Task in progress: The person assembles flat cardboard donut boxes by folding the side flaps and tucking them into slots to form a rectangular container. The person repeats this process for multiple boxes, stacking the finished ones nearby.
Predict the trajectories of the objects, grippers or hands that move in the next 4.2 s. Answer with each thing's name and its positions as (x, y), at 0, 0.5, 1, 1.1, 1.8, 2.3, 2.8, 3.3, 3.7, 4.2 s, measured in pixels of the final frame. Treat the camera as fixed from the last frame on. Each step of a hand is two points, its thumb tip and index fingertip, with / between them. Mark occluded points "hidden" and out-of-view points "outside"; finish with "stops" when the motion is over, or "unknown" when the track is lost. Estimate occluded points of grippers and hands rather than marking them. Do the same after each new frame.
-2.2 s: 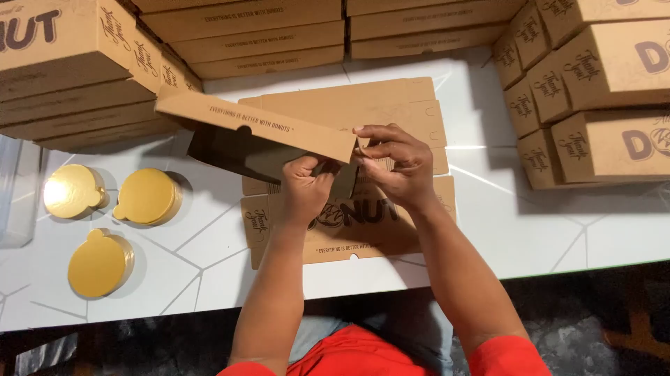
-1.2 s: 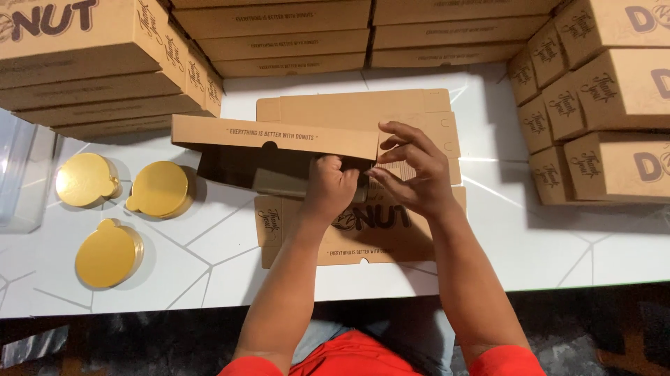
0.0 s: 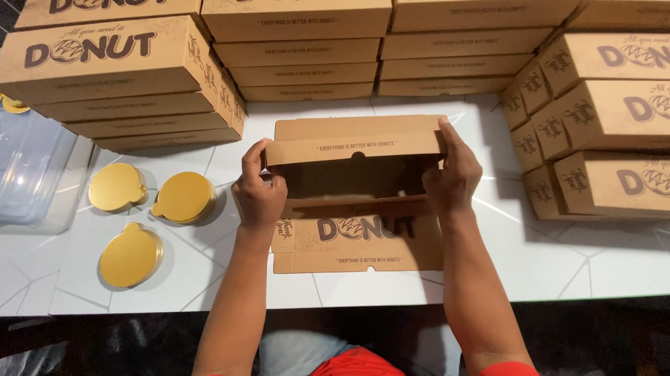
left hand: (266, 169)/(263, 140) (255, 162)/(256, 134) (257, 190)/(275, 159) (260, 192)/(279, 165) (275, 214)/(294, 184) (314, 217)/(297, 193) (340, 205)/(333, 162) (337, 207)/(328, 159) (331, 207)/(328, 159) (327, 207)/(327, 158)
right hand: (445, 150)/(442, 120) (443, 152)/(437, 122) (436, 161)/(427, 143) (442, 177)/(425, 143) (439, 202)/(426, 165) (419, 208)/(423, 185) (362, 206)/(367, 162) (395, 199)/(395, 168) (350, 200)/(353, 169) (385, 197)/(392, 168)

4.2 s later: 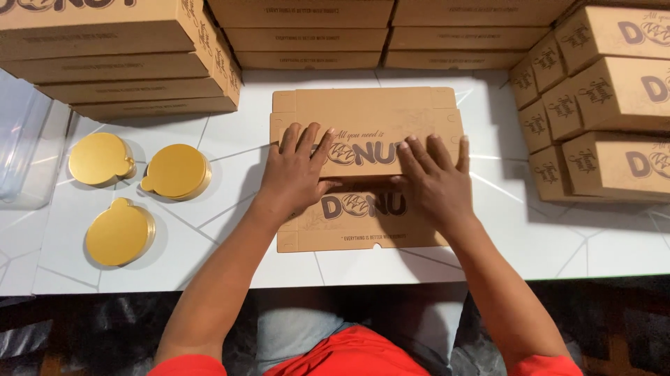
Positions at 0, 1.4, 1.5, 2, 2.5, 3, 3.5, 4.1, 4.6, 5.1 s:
assembled brown donut box: (361, 154) (360, 156) (357, 153) (357, 152) (357, 150) (356, 150) (355, 152) (357, 148) (355, 150) (379, 127)
left hand: (329, 184)/(330, 133) (306, 187)/(320, 140) (319, 186)/(320, 142) (303, 184)/(312, 137) (323, 186)/(314, 125) (330, 186)/(309, 128) (323, 188)/(311, 120) (310, 184)/(291, 120) (310, 182)/(304, 123) (320, 179)/(298, 113)
right hand: (390, 175)/(398, 145) (400, 178)/(415, 156) (386, 169)/(413, 149) (330, 178)/(334, 138) (348, 141)/(357, 127) (384, 159)/(403, 114) (409, 175)/(407, 136) (412, 170)/(411, 146) (406, 171)/(412, 154) (441, 144)/(462, 122)

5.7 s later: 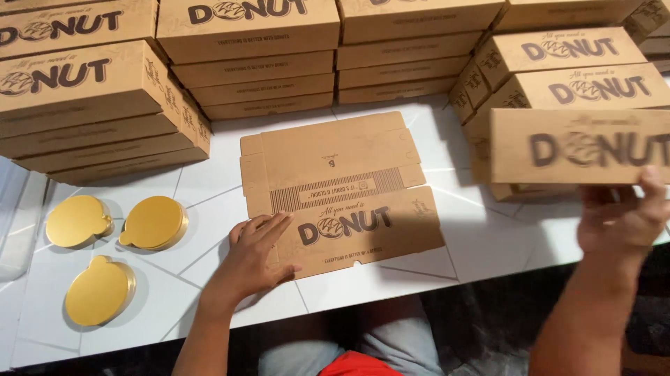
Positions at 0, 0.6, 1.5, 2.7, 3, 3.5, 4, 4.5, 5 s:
assembled brown donut box: (581, 148) (604, 145) (567, 147) stops
flat cardboard donut box blank: (337, 192) (337, 192) (338, 194) (334, 186) (332, 193) (333, 194) (331, 210) (332, 214) (327, 219)
left hand: (299, 272)/(289, 218) (297, 280)/(287, 242) (271, 247)/(271, 242) (264, 205)/(236, 186) (269, 200)/(245, 172) (294, 147)/(277, 129) (291, 156)/(280, 139) (293, 156)/(285, 145) (291, 160)/(290, 155)
right hand: (648, 172)/(639, 158) (667, 166)/(661, 178) (452, 205)/(428, 197) (408, 171)/(423, 141) (404, 180)/(402, 156) (421, 170)/(425, 140) (426, 160)/(426, 142) (400, 166)/(399, 138) (355, 148)/(350, 145)

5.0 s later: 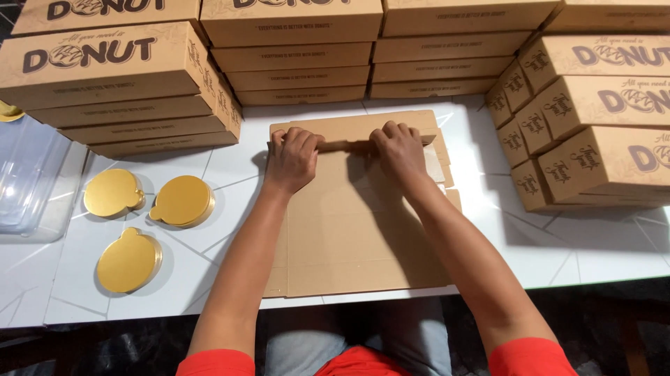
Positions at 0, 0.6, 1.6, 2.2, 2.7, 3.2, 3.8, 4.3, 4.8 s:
left hand: (317, 152)/(317, 147) (345, 182)/(350, 154) (328, 175)/(330, 153) (362, 178)/(364, 152) (314, 177)/(321, 155) (315, 176)/(320, 153) (331, 175)/(336, 153) (317, 179)/(325, 156) (361, 178)/(364, 152)
right hand: (382, 145)/(377, 141) (367, 176)/(359, 148) (339, 171)/(337, 149) (396, 175)/(394, 146) (369, 177)/(369, 147) (396, 164)/(397, 144) (401, 162)/(408, 145) (341, 172)/(340, 149) (394, 165)/(399, 144)

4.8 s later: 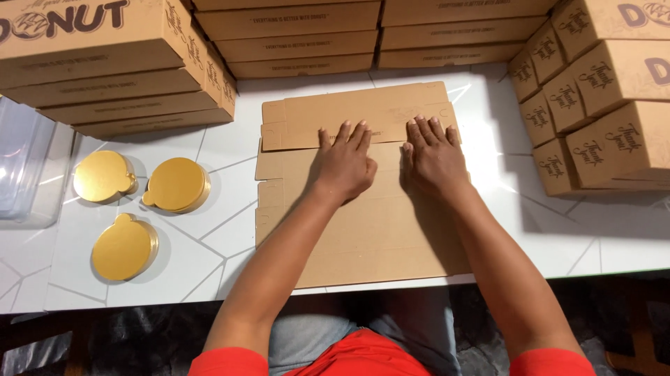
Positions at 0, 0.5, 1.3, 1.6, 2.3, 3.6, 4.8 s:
flat cardboard donut box blank: (361, 201) (358, 202) (364, 200) (362, 177) (362, 196) stops
left hand: (365, 162)/(369, 133) (302, 139)/(298, 133) (311, 144)/(305, 133) (307, 129)/(308, 115) (337, 198)/(337, 171) (345, 196)/(337, 155) (340, 195)/(331, 155)
right hand: (402, 146)/(408, 122) (406, 136)/(408, 127) (413, 133)/(416, 110) (428, 119)/(427, 113) (397, 191)/(389, 165) (383, 193)/(385, 152) (389, 191)/(390, 151)

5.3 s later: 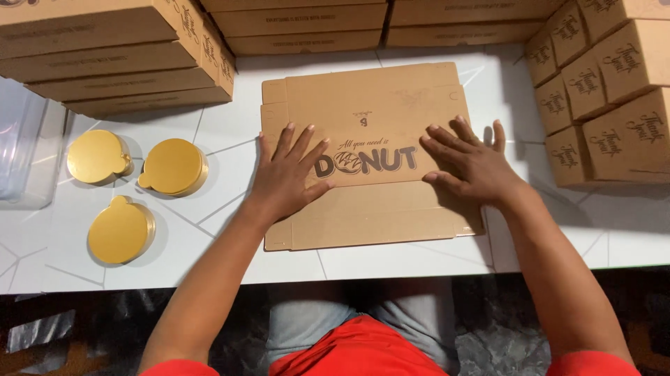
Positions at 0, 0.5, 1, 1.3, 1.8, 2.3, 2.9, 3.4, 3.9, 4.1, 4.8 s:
left hand: (333, 182)/(326, 142) (341, 260)/(336, 226) (326, 223)/(328, 209) (326, 192)/(331, 190) (362, 241)/(366, 206) (337, 234)/(332, 205) (309, 232)/(306, 207) (326, 219)/(327, 198) (347, 225)/(346, 198) (310, 220)/(307, 195) (318, 220)/(317, 195)
right hand: (428, 176)/(424, 142) (418, 249)/(415, 214) (411, 223)/(409, 213) (413, 193)/(391, 185) (379, 235)/(375, 198) (378, 234)/(376, 204) (419, 224)/(413, 200) (389, 225)/(388, 199) (361, 224)/(362, 197) (407, 216)/(409, 190) (410, 218)/(412, 191)

